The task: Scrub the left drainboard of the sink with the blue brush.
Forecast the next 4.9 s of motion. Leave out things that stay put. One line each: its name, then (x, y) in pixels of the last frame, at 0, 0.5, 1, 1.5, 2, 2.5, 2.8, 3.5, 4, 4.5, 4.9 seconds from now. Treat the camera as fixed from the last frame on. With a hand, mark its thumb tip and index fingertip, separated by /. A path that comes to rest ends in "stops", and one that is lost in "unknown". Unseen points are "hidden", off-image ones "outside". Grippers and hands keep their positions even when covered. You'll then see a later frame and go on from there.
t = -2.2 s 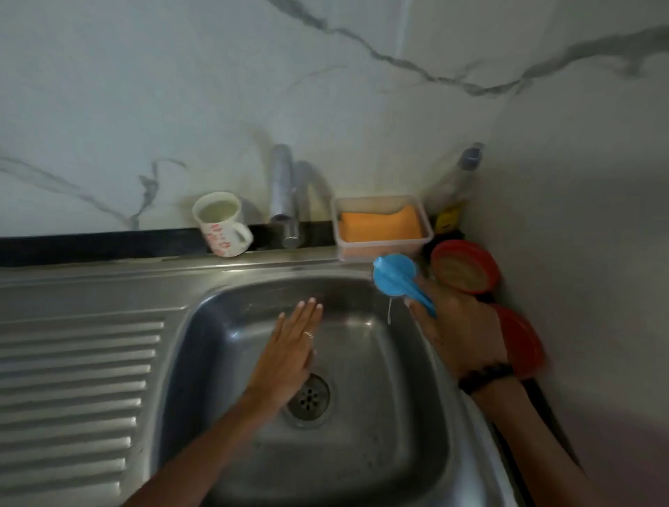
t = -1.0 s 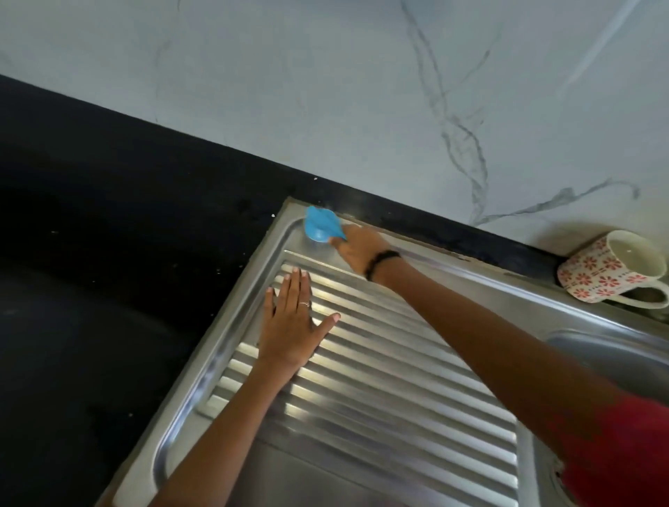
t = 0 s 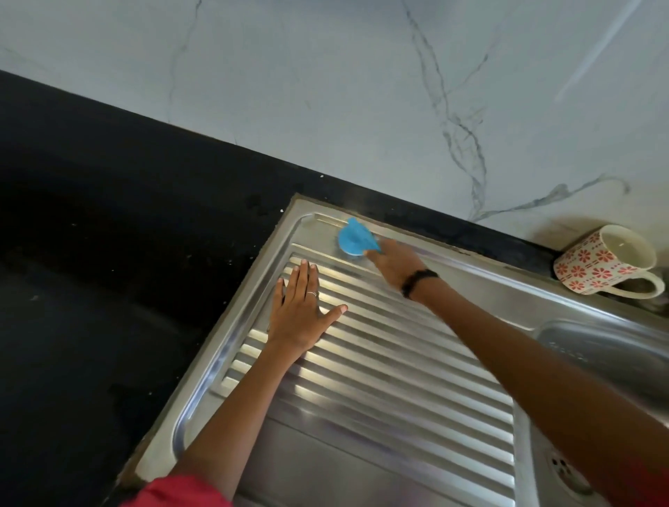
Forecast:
blue scrub brush: (356, 238) (316, 217) (527, 291) (400, 244) (537, 294) (604, 318) (538, 295) (591, 310) outside outside outside
left hand: (343, 302)/(311, 259) (348, 305)/(313, 261) (382, 319)/(353, 269) (474, 385)/(436, 327) (543, 406)/(484, 348) (548, 411)/(517, 355) (556, 425)/(533, 369) (589, 433)/(578, 373) (595, 440)/(592, 386) (634, 435)/(634, 383) outside
right hand: (368, 250)/(369, 255) (322, 223)/(331, 226) (537, 311)/(543, 317) (410, 259)/(413, 262) (544, 320)/(544, 312) (612, 344)/(610, 336) (541, 311)/(533, 313) (596, 329)/(589, 331) outside outside outside

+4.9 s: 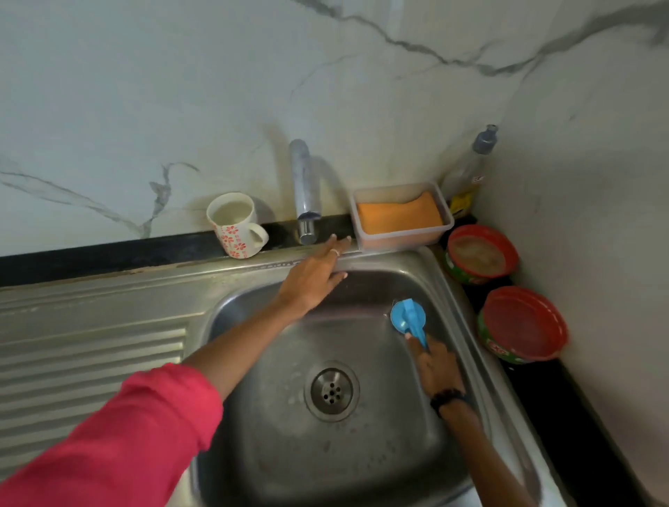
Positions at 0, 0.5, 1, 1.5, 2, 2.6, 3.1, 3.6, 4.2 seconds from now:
blue scrub brush: (409, 318) (406, 301) (348, 248) (347, 257) (431, 272) (434, 270) (446, 294) (467, 354) (511, 432)
clear plastic container with orange cloth: (399, 216) (397, 219) (392, 193) (387, 191) (392, 213) (398, 217) stops
left hand: (346, 271)/(347, 232) (363, 229)/(362, 227) (347, 208)/(339, 215) (351, 204)/(346, 207) (375, 225)/(365, 234) (378, 236)/(367, 234) (381, 332)/(375, 289) (381, 485)/(384, 453) outside
right hand: (408, 333)/(408, 350) (406, 317)/(405, 331) (352, 258)/(359, 258) (346, 267)/(353, 274) (427, 282)/(435, 291) (431, 279)/(442, 285) (444, 310)/(459, 307) (464, 374)/(483, 374) (517, 457)/(522, 445)

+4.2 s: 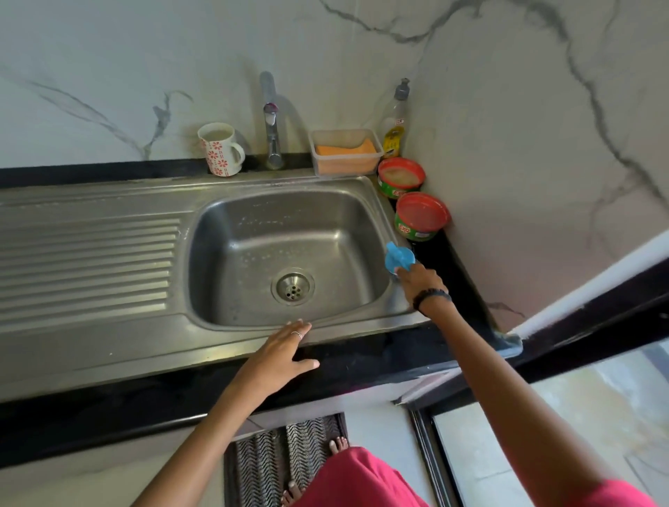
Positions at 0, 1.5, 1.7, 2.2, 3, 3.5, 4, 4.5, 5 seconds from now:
blue scrub brush: (399, 259) (383, 296) (369, 305) (372, 301) (340, 304) (282, 319) (162, 341) (208, 332) (84, 354)
left hand: (318, 355)/(311, 314) (275, 354)/(240, 320) (263, 359)/(224, 331) (239, 365)/(196, 340) (237, 373)/(188, 359) (232, 391)/(173, 385) (183, 406)/(124, 403) (83, 417)/(34, 413) outside
right hand: (399, 267)/(409, 273) (388, 303)/(388, 313) (374, 314)/(377, 326) (376, 301)/(379, 314) (346, 306)/(353, 320) (291, 321)/(300, 334) (168, 342)/(184, 343) (212, 338)/(224, 348) (86, 363)/(110, 367)

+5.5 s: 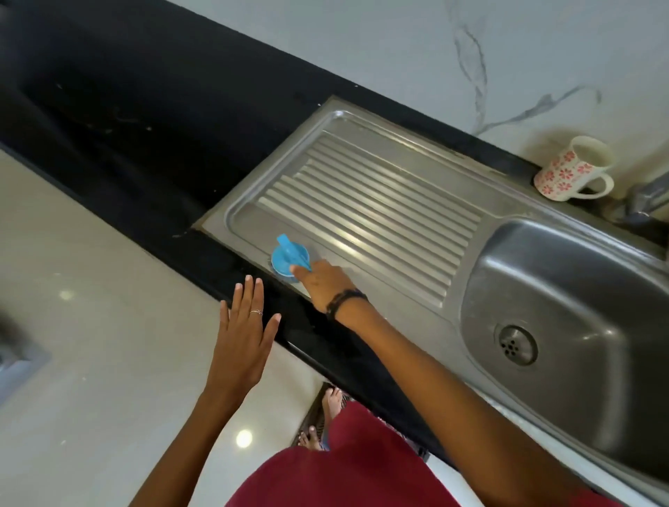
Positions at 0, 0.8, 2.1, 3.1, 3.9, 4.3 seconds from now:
blue scrub brush: (291, 258) (249, 231) (270, 154) (293, 143) (346, 91) (404, 131)
left hand: (277, 317)/(253, 278) (225, 246)/(211, 219) (213, 171)/(221, 146) (260, 135)/(268, 112) (286, 131)/(293, 110) (303, 143)/(308, 119)
right hand: (294, 263)/(301, 280) (251, 233)/(263, 252) (265, 154)/(272, 176) (290, 144)/(295, 165) (345, 95)/(348, 113) (398, 135)/(403, 154)

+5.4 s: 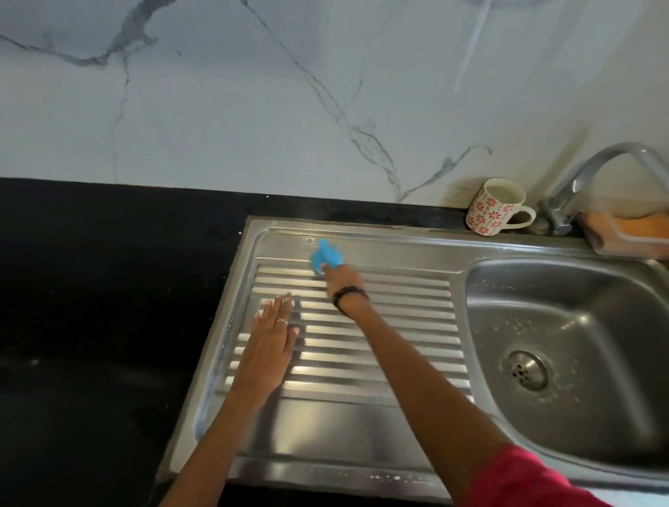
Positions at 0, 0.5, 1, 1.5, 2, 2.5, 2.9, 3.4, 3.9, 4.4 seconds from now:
blue scrub brush: (327, 258) (422, 274) (419, 285) (249, 309) (250, 293) (307, 288) (382, 303) (408, 317) (362, 331) (460, 331)
left hand: (294, 321)/(283, 288) (320, 340)/(305, 307) (260, 342)/(247, 307) (239, 382)/(215, 341) (217, 406)/(206, 348) (253, 401)/(231, 352) (256, 397)/(232, 350) (262, 395)/(246, 353) (292, 386)/(273, 343) (380, 400)/(352, 353)
right hand: (327, 263)/(333, 271) (422, 281)/(423, 289) (417, 293)/(423, 305) (249, 320)/(257, 332) (248, 304)/(261, 313) (309, 296)/(318, 304) (374, 312)/(384, 312) (408, 327)/(416, 339) (366, 339)/(375, 351) (463, 338)/(467, 354)

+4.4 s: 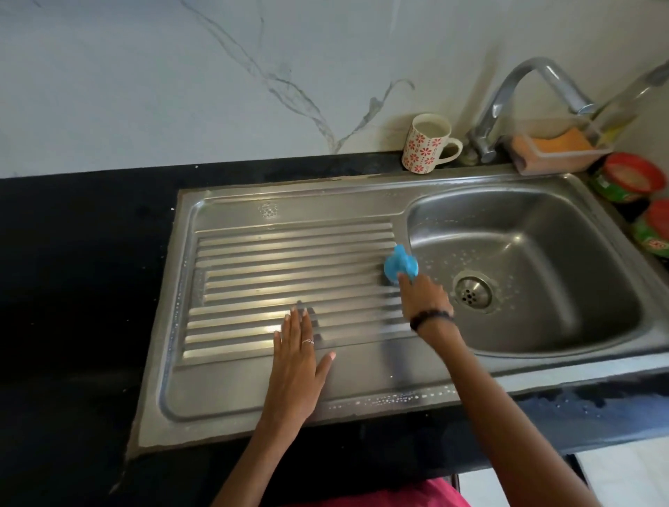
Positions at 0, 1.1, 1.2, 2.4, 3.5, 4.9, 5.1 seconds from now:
blue scrub brush: (400, 266) (365, 280) (376, 316) (294, 277) (215, 353) (329, 314) (363, 297)
left hand: (332, 341)/(299, 304) (271, 356)/(236, 319) (270, 355)/(235, 318) (200, 371)/(162, 332) (177, 431)/(138, 368) (245, 407)/(207, 343) (250, 405)/(215, 342)
right hand: (403, 271)/(410, 286) (366, 292)/(376, 306) (375, 334)/(387, 349) (290, 288)/(302, 291) (214, 369)/(233, 377) (329, 324)/(343, 338) (363, 307)/(372, 317)

